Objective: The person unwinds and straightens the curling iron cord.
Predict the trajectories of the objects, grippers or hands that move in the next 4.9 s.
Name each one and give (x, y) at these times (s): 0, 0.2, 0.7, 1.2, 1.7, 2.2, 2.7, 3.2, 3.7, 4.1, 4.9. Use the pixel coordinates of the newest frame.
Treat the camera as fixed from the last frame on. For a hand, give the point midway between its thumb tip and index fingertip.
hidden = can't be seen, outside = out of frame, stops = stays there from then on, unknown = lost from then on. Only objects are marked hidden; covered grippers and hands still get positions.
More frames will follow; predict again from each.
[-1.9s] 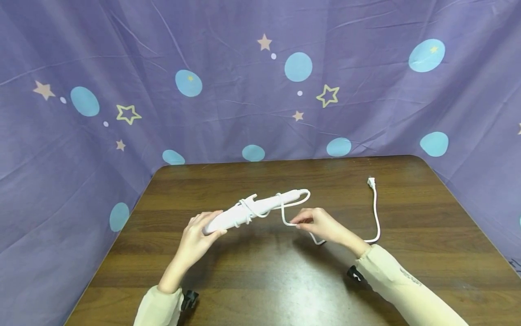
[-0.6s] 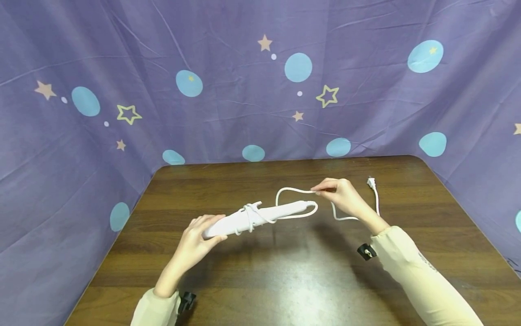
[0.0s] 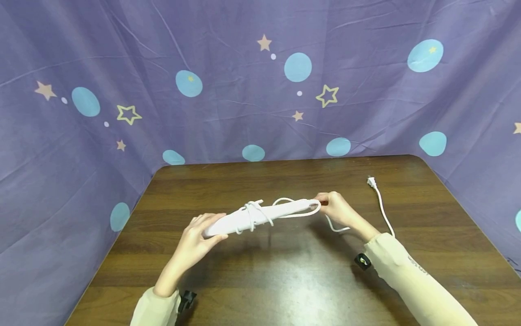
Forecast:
white curling iron: (256, 216) (254, 213) (247, 208) (247, 209) (250, 215) (252, 223) (246, 216) (236, 207) (228, 200) (223, 199) (221, 199)
white power cord with plug: (311, 205) (306, 216) (303, 238) (307, 235) (310, 199) (313, 182) (315, 190) (316, 204) (315, 214) (315, 225) (318, 237)
left hand: (220, 227) (218, 225) (215, 220) (214, 220) (216, 225) (218, 231) (212, 227) (203, 222) (197, 218) (193, 217) (192, 217)
right hand: (305, 207) (303, 218) (302, 238) (307, 232) (313, 199) (315, 181) (317, 191) (316, 204) (314, 214) (316, 226) (319, 238)

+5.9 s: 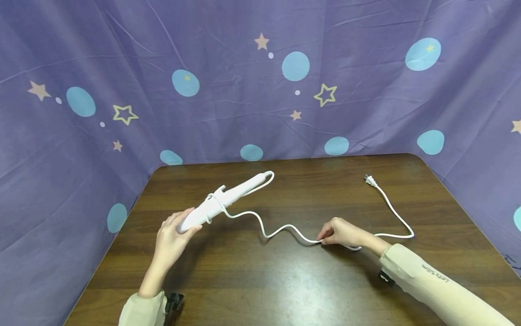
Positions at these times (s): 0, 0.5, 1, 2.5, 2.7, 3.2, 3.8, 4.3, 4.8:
white curling iron: (221, 201) (223, 201) (225, 201) (232, 205) (231, 206) (232, 209) (233, 216) stops
white power cord with plug: (315, 242) (313, 238) (313, 238) (282, 227) (282, 227) (280, 224) (292, 204) (299, 194) (298, 210)
left hand: (190, 219) (192, 219) (194, 219) (201, 220) (201, 221) (200, 224) (199, 230) stops
right hand: (315, 243) (304, 226) (284, 220) (254, 220) (255, 222) (263, 211) (276, 188) (286, 181) (285, 196)

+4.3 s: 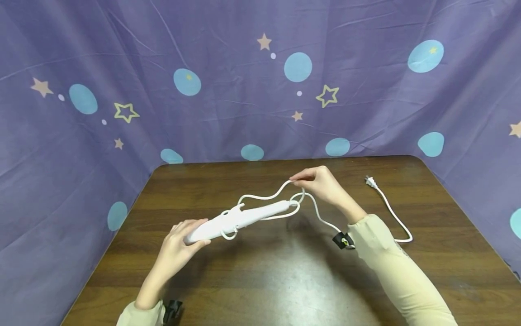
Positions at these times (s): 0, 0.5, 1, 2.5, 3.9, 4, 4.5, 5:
white curling iron: (236, 221) (235, 217) (230, 210) (226, 207) (233, 205) (233, 205) (232, 208) (233, 213)
white power cord with plug: (300, 195) (299, 210) (299, 224) (303, 228) (296, 240) (296, 240) (299, 231) (305, 227)
left hand: (202, 233) (201, 231) (196, 226) (195, 223) (199, 220) (200, 219) (199, 221) (200, 225)
right hand: (287, 182) (286, 196) (286, 217) (290, 222) (255, 223) (254, 224) (258, 216) (269, 195)

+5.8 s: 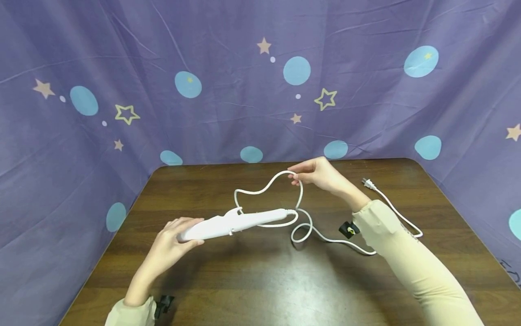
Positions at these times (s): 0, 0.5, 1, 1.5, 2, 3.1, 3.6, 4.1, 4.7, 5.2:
white curling iron: (232, 224) (228, 211) (210, 194) (190, 195) (173, 193) (173, 195) (182, 200) stops
white power cord with plug: (307, 225) (305, 225) (302, 228) (304, 226) (306, 226) (301, 232) (296, 236) (290, 249) stops
left hand: (196, 232) (191, 224) (178, 214) (159, 217) (145, 219) (150, 217) (157, 218) (160, 218) (160, 211) (231, 221)
right hand: (286, 174) (284, 191) (279, 197) (287, 188) (295, 185) (279, 198) (260, 211) (249, 230) (249, 230) (250, 234)

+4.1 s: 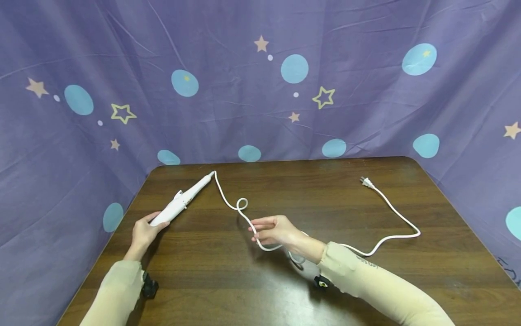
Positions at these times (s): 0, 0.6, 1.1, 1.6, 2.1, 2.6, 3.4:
white power cord with plug: (288, 248) (289, 249) (288, 251) (288, 253) (290, 259) (289, 258) (299, 244)
left hand: (157, 218) (157, 211) (229, 220) (241, 235) (232, 239) (228, 244) (236, 240)
right hand: (247, 230) (247, 230) (248, 234) (249, 239) (277, 230) (300, 241) (310, 224)

